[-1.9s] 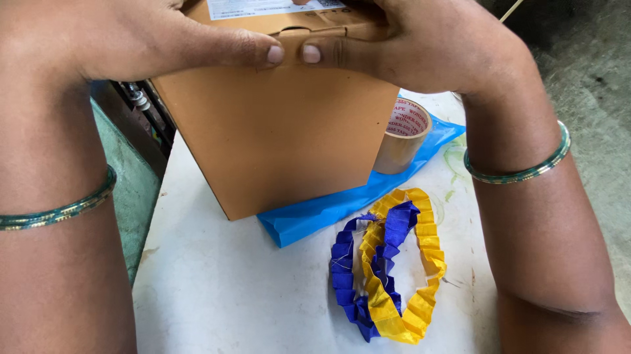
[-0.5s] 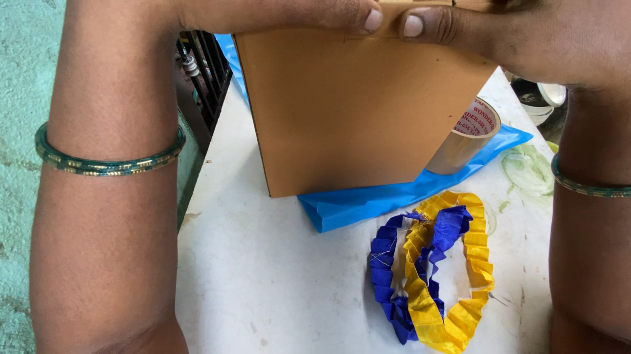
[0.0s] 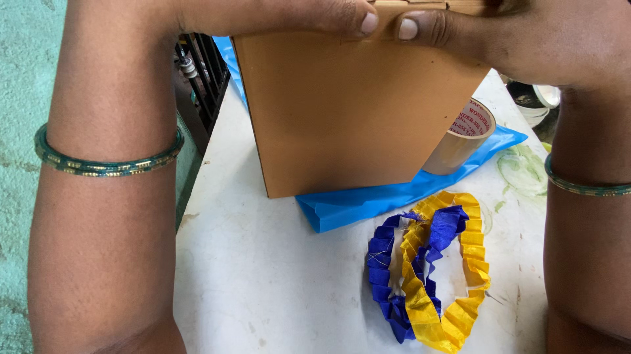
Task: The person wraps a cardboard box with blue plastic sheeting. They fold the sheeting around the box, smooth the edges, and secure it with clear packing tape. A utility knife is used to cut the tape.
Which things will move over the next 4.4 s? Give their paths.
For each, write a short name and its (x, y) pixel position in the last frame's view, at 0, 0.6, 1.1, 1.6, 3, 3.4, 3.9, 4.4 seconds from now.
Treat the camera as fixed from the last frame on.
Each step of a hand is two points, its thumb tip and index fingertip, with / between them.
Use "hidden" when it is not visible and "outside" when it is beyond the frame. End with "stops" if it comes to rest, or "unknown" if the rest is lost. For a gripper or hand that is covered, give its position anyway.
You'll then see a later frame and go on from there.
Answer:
brown cardboard box: (350, 95) (355, 88) (368, 89) (365, 87) (382, 86) (385, 88) (388, 84) (376, 82)
roll of brown packing tape: (461, 136) (461, 136) (461, 136) (461, 136) (467, 138) (509, 62) (496, 78) (529, 64)
right hand: (407, 28)/(419, 11) (417, 23)/outside (421, 10)/outside outside (464, 104)/(452, 88) (524, 49)/(535, 31) (513, 53)/(524, 53) (519, 32)/outside

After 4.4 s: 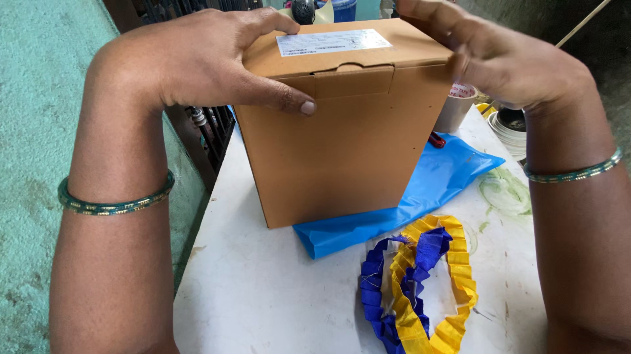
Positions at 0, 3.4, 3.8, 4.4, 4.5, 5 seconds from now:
brown cardboard box: (340, 125) hidden (414, 70) (400, 78) (399, 80) (406, 76)
blue plastic sheet: (419, 195) (307, 165) (291, 166) (291, 150) (291, 147) (289, 152)
left hand: (302, 115)/(286, 29) (221, 163)/(209, 163) (218, 151)/(195, 145) (337, 213)/(335, 155) (336, 217)/(336, 159) (349, 232)/(343, 186)

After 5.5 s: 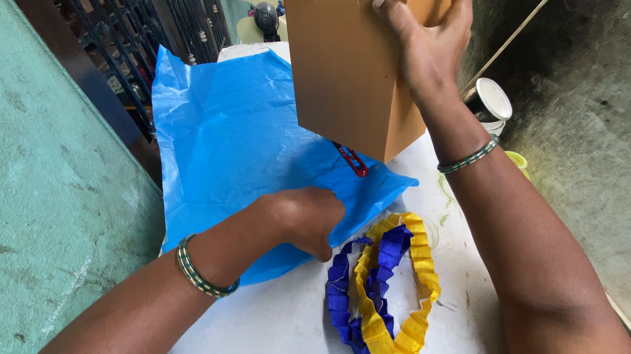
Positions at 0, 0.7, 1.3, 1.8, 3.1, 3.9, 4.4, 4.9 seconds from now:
blue plastic sheet: (256, 162) (256, 164) (260, 164) (249, 166) (251, 174) stops
red thread snips: (352, 160) (352, 160) (352, 160) (352, 160) (348, 177) (390, 182) (413, 188) (413, 188)
left hand: (321, 258)/(314, 236) (325, 265)/(327, 242) (327, 268)/(329, 247) (310, 275)/(311, 263) (320, 262)/(336, 199) (318, 262)/(334, 198) stops
right hand: (385, 5)/outside (392, 14)/outside (382, 24)/outside (379, 33)/(424, 1) (332, 167)/(344, 151) (370, 172)/(369, 159) (373, 159)/(375, 157) (400, 20)/outside

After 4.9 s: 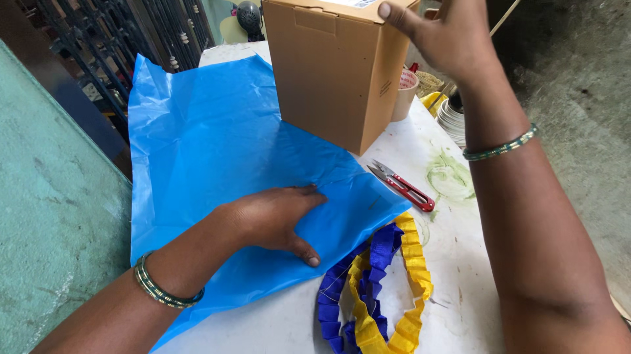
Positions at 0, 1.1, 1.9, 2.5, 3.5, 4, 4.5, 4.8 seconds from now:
brown cardboard box: (335, 67) (322, 66) (272, 100) (279, 117) (272, 119) (266, 126) stops
blue plastic sheet: (237, 177) (240, 181) (253, 204) (276, 223) stops
roll of brown packing tape: (404, 94) (404, 94) (404, 94) (404, 94) (404, 94) (404, 94) (387, 91) (385, 91)
left hand: (311, 268)/(322, 198) (314, 266)/(324, 197) (359, 245)/(350, 196) (227, 60)/(210, 71) (188, 92)/(206, 99) (184, 92)/(193, 97) (181, 93)/(187, 97) (182, 93)/(187, 97)
right hand: (383, 17)/outside (345, 80)/outside (270, 164)/(224, 99) (250, 173)/(206, 157) (241, 189)/(193, 169) (370, 93)/(370, 67) (402, 107)/(402, 90) (394, 99)/(397, 83)

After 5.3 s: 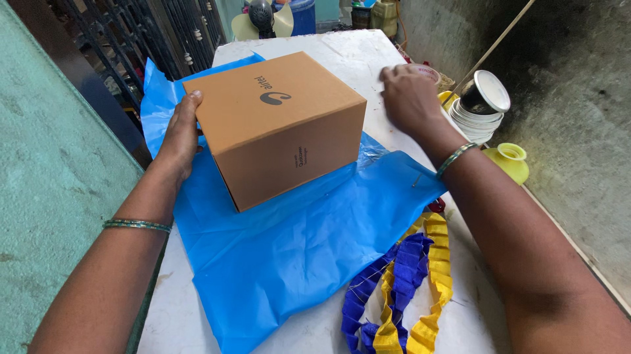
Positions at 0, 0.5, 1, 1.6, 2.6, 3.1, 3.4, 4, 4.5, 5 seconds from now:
brown cardboard box: (278, 126) (279, 126) (281, 128) (278, 149) (279, 154) (278, 152) (276, 152) (277, 153) (278, 152) (280, 145)
blue plastic sheet: (294, 221) (295, 219) (300, 219) (361, 225) (357, 237) (358, 250) (356, 253) (356, 254) (355, 250) (344, 242)
left hand: (195, 94)/(199, 97) (198, 95)/(199, 97) (201, 98)/(200, 99) (182, 91)/(199, 111) (187, 160)/(165, 192) (207, 159)/(192, 181) (207, 153)/(200, 169) (218, 150)/(208, 145) (200, 149)/(201, 155) (190, 149)/(183, 135)
right hand: (385, 95)/(386, 83) (352, 140)/(349, 124) (360, 125)/(360, 120) (379, 103)/(380, 98) (235, 192)/(232, 138) (261, 215)/(216, 178) (259, 211)/(220, 184) (258, 211)/(220, 184) (268, 207)/(226, 186) (281, 193)/(229, 169)

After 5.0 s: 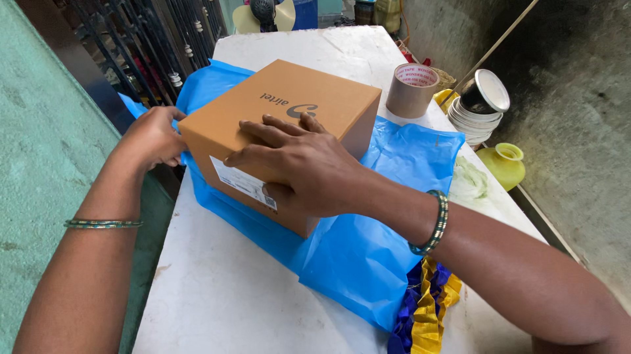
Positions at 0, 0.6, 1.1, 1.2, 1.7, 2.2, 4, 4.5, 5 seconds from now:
brown cardboard box: (283, 141) (287, 142) (283, 140) (281, 137) (282, 137) (282, 135) (222, 164) (269, 73) (288, 155)
blue plastic sheet: (345, 241) (355, 222) (350, 223) (350, 222) (351, 219) (352, 221) (291, 135) (285, 138) (299, 150)
left hand: (192, 143)/(186, 128) (275, 132)/(248, 101) (315, 156)/(297, 111) (311, 194)/(306, 116) (280, 226)/(317, 121) (282, 227)/(320, 119) (231, 98)/(231, 107) (207, 104)/(213, 98) (204, 143)/(195, 144)
right hand: (283, 190)/(231, 164) (339, 147)/(334, 140) (387, 175)/(367, 157) (395, 176)/(373, 157) (396, 178)/(372, 155) (396, 169)/(384, 154) (391, 32)/(398, 5) (365, 120)/(356, 94) (379, 113)/(345, 94)

